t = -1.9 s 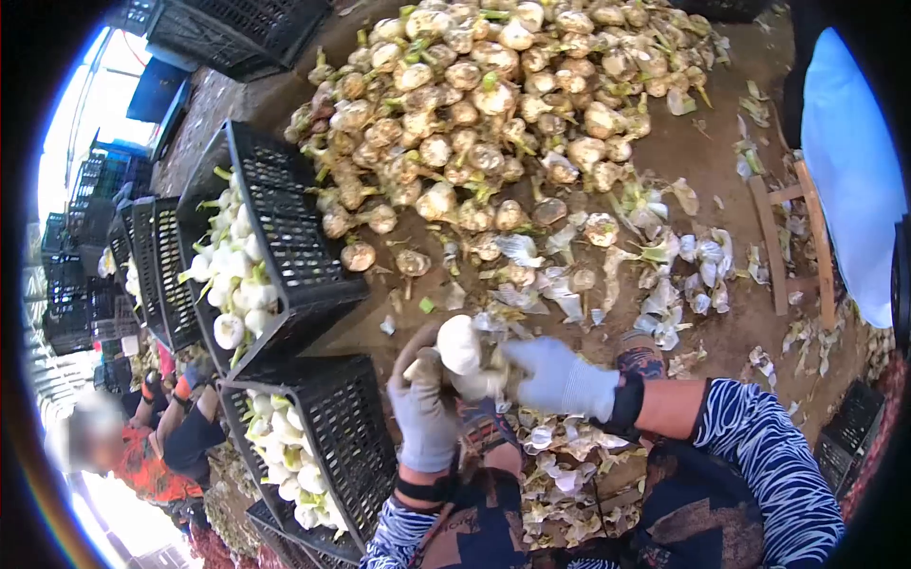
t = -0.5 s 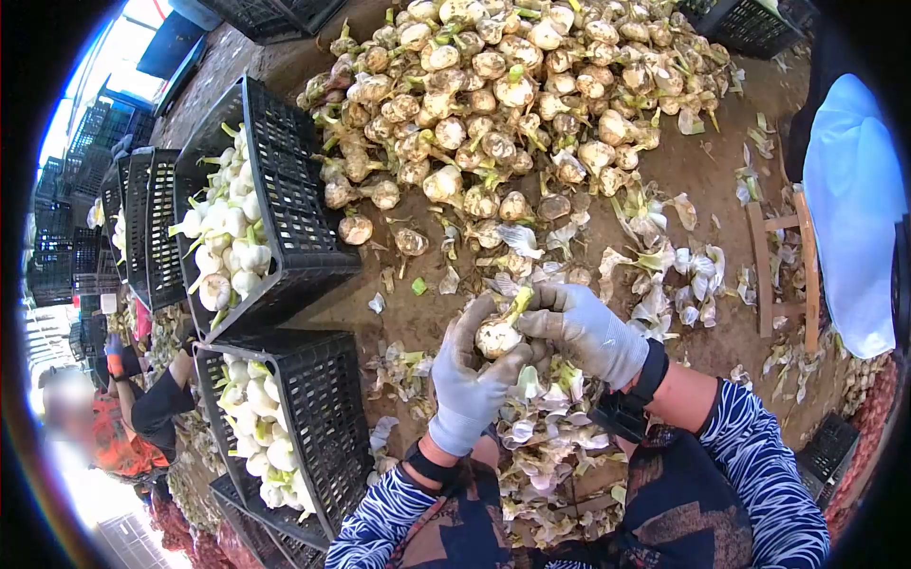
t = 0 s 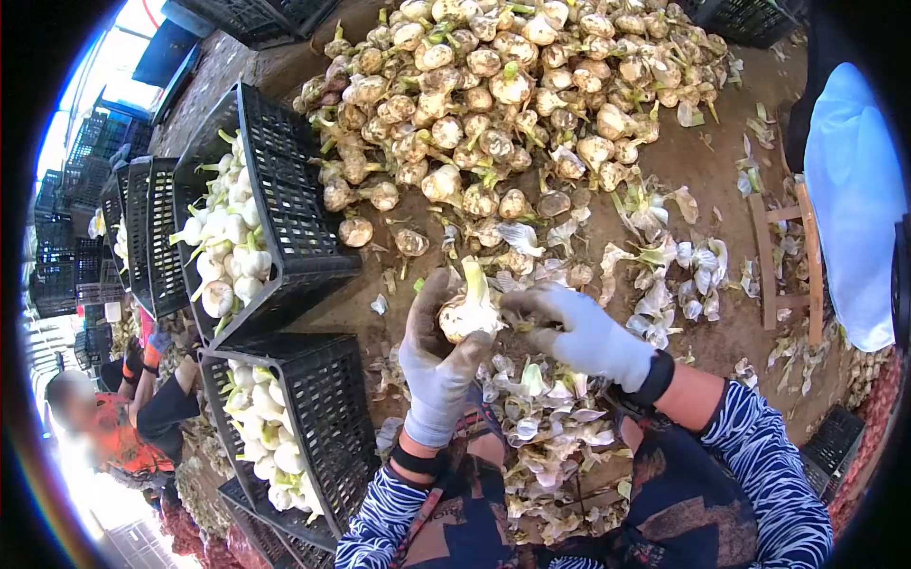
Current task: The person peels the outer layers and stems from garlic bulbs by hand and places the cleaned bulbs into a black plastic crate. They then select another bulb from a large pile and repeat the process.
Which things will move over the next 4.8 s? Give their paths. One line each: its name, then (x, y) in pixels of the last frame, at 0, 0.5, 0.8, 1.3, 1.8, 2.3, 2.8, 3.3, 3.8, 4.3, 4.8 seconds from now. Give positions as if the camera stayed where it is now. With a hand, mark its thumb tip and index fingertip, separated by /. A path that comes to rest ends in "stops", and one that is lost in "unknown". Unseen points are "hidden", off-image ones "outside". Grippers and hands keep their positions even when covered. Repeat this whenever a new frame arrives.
garlic bulb with short stem: (468, 319) (495, 330) (492, 332) (479, 302) (505, 336) (501, 336) (498, 333) (521, 370) (536, 371) (542, 348) (542, 347)
left hand: (484, 339)/(443, 278) (524, 346)/(471, 287) (478, 338)/(484, 306) (485, 327)/(447, 285) (505, 346)/(491, 300) (497, 353)/(492, 309) (493, 347)/(488, 307) (517, 383)/(491, 293) (528, 392)/(484, 286) (515, 369)/(515, 344) (501, 348)/(506, 337)
right hand: (529, 332)/(512, 311) (527, 320)/(525, 311) (529, 316)/(521, 299) (505, 333)/(497, 334) (548, 274)/(548, 261) (524, 349)/(521, 320) (535, 338)/(535, 328) (525, 302)/(527, 289) (555, 302)/(547, 297) (531, 381)/(522, 338) (535, 381)/(524, 335)

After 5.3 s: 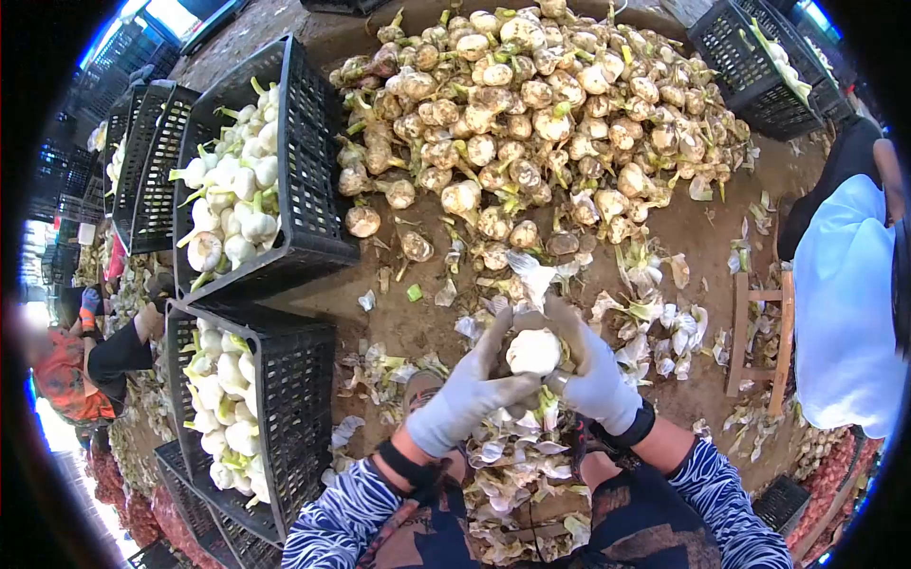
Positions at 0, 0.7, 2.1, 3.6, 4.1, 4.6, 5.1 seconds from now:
garlic bulb with thick green stem: hidden hidden (492, 359) (451, 373) (475, 346) (511, 394) (496, 364)
left hand: (533, 382)/(507, 313) (281, 255)/(245, 241) (515, 381)/(483, 327) (403, 347)/(470, 354) (450, 340)/(476, 321) (496, 383)/(517, 367) (482, 357)/(482, 342)
right hand: (538, 378)/(543, 300) (530, 314)/(531, 283) (510, 346)/(501, 342) (572, 317)/(562, 281) (507, 354)/(503, 331) (586, 269)/(583, 257) (524, 379)/(522, 356)

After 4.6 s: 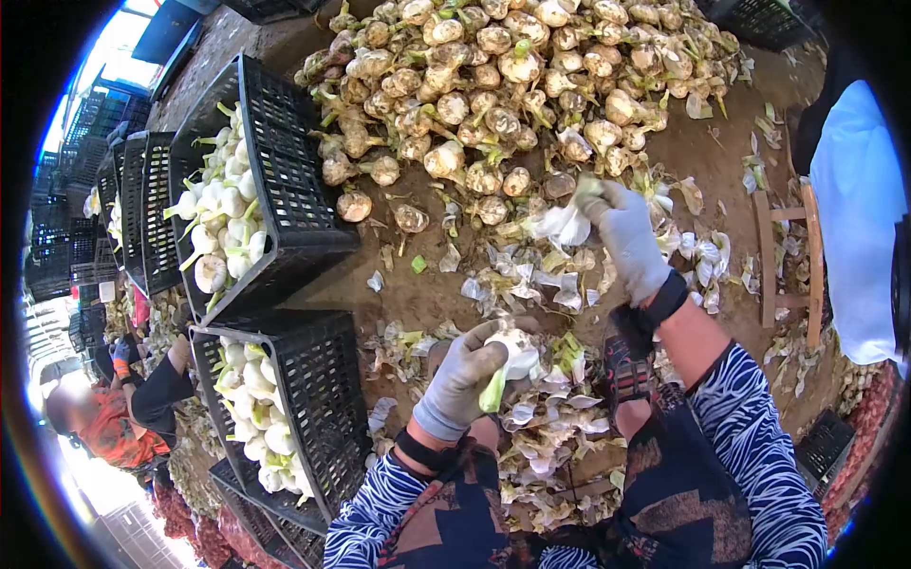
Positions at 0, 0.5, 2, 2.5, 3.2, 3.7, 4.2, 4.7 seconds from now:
garlic bulb with thick green stem: (512, 354) (494, 324) (426, 300) (408, 301) hidden hidden hidden hidden
garlic bulb with long pale stem: (410, 218) (410, 218) (410, 218) (410, 218) (400, 215) (509, 280) (500, 298) (500, 321)
left hand: (491, 344)/(518, 323) (476, 319)/(481, 303) (403, 281)/(431, 254) (363, 278)/(400, 255) (417, 239)/(414, 214) (521, 298)/(509, 256) (517, 316)/(491, 267) (470, 307)/(505, 289)
right hand: (579, 207)/(574, 195) (525, 336)/(518, 311) (501, 416)/(482, 391) (541, 240)/(543, 230) (538, 430)/(519, 416) (518, 268)/(521, 262) (538, 290)/(517, 279) (531, 299)/(523, 295)

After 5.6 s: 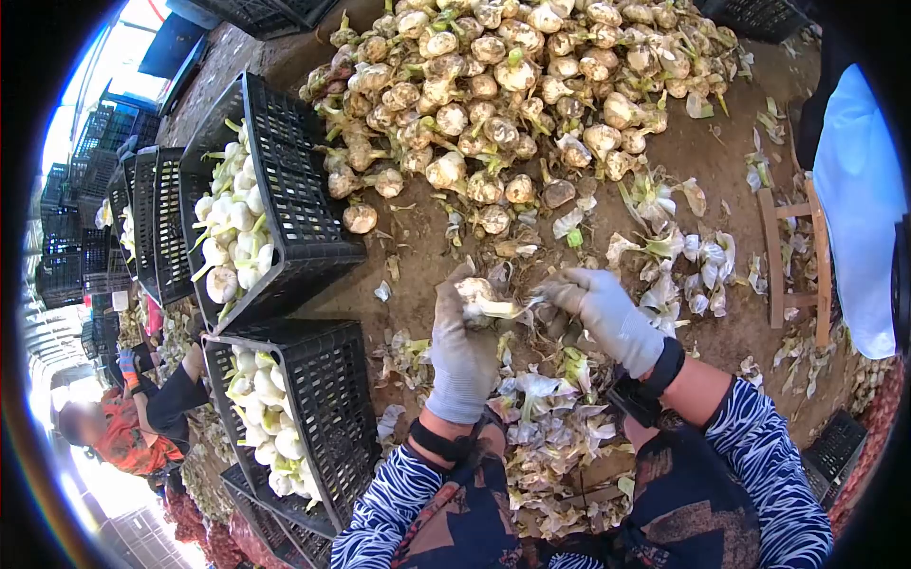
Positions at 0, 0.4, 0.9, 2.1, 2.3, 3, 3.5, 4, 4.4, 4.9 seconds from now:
garlic bulb with long pale stem: (475, 300) (484, 293) (495, 310) (497, 328) (519, 354) (496, 358) (497, 358) (502, 360) (481, 320) (483, 328)
left hand: (446, 289)/(478, 271) (475, 303)/(460, 268) (463, 291)/(494, 292) (459, 304)/(505, 305) (493, 322)/(524, 312) (471, 313)/(500, 332) (462, 310)/(479, 288) (467, 325)/(467, 280) (501, 356)/(459, 296) (496, 349)/(479, 302)
right hand: (541, 294)/(535, 299) (502, 312)/(500, 313) (508, 337)/(503, 335) (523, 290)/(523, 269) (548, 271)/(537, 236) (500, 362)/(511, 339) (516, 338)/(519, 328) (512, 326)/(504, 309) (509, 315)/(504, 299) (495, 322)/(497, 316)

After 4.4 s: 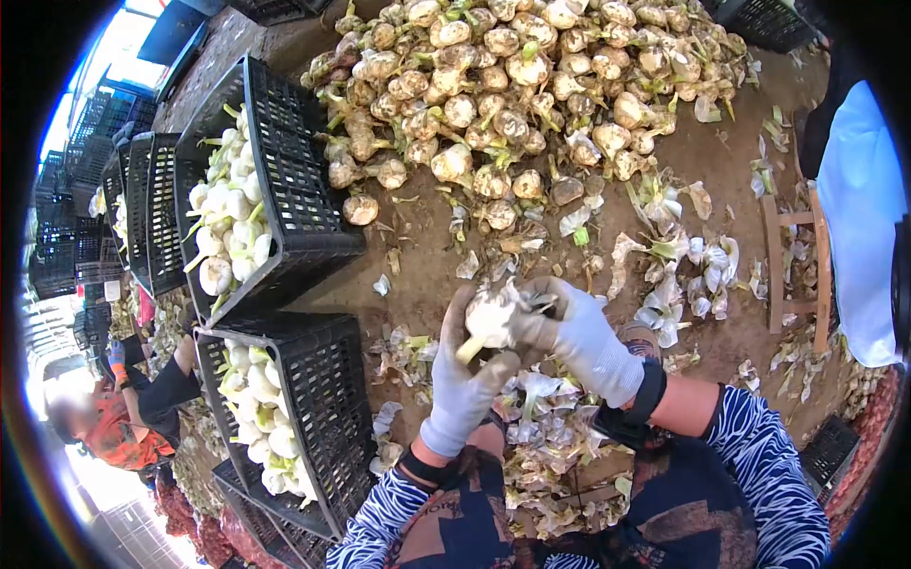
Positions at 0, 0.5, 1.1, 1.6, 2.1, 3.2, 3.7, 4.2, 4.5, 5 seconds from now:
garlic bulb with long pale stem: (492, 319) (494, 327) (488, 325) (494, 331) (503, 367) (466, 321) (431, 303) (493, 356) (489, 352) (487, 350)
left hand: (514, 357)/(468, 293) (509, 349)/(489, 300) (518, 346)/(472, 291) (508, 352)/(490, 301) (518, 387)/(501, 321) (474, 339)/(437, 280) (448, 314)/(391, 277) (497, 372)/(452, 293) (507, 366)/(445, 288) (515, 370)/(455, 298)
right hand: (523, 315)/(516, 298) (510, 322)/(509, 315) (522, 329)/(517, 309) (523, 308)/(518, 303) (518, 342)/(524, 347) (491, 304)/(479, 303) (506, 403)/(489, 381) (504, 337)/(510, 335) (501, 350)/(501, 340) (510, 349)/(495, 326)

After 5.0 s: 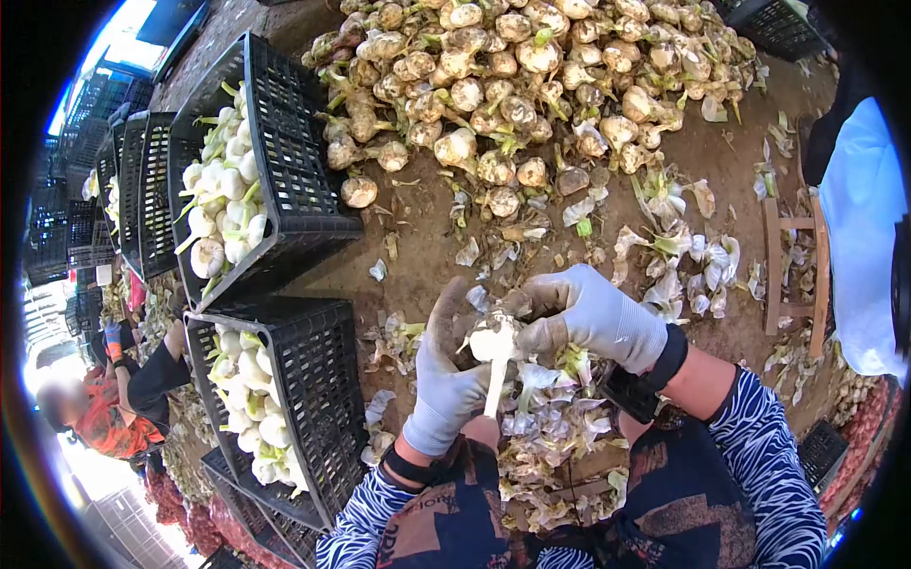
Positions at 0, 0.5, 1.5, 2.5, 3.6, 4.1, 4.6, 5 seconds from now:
garlic bulb with long pale stem: (492, 340) (490, 337) (479, 325) (495, 314) (515, 315) (516, 312) (522, 313) (526, 314)
left hand: (520, 361)/(459, 285) (506, 359)/(469, 295) (498, 356)/(470, 296) (463, 317)/(499, 281) (484, 278)/(523, 295) (481, 276)/(541, 269) (446, 298)/(473, 265) (486, 272)/(522, 276)
right hand: (519, 339)/(501, 315) (523, 346)/(521, 319) (551, 303)/(542, 279) (531, 299)/(512, 271) (536, 198)/(522, 183) (574, 228)/(549, 212) (518, 360)/(483, 272) (596, 215)/(531, 228)

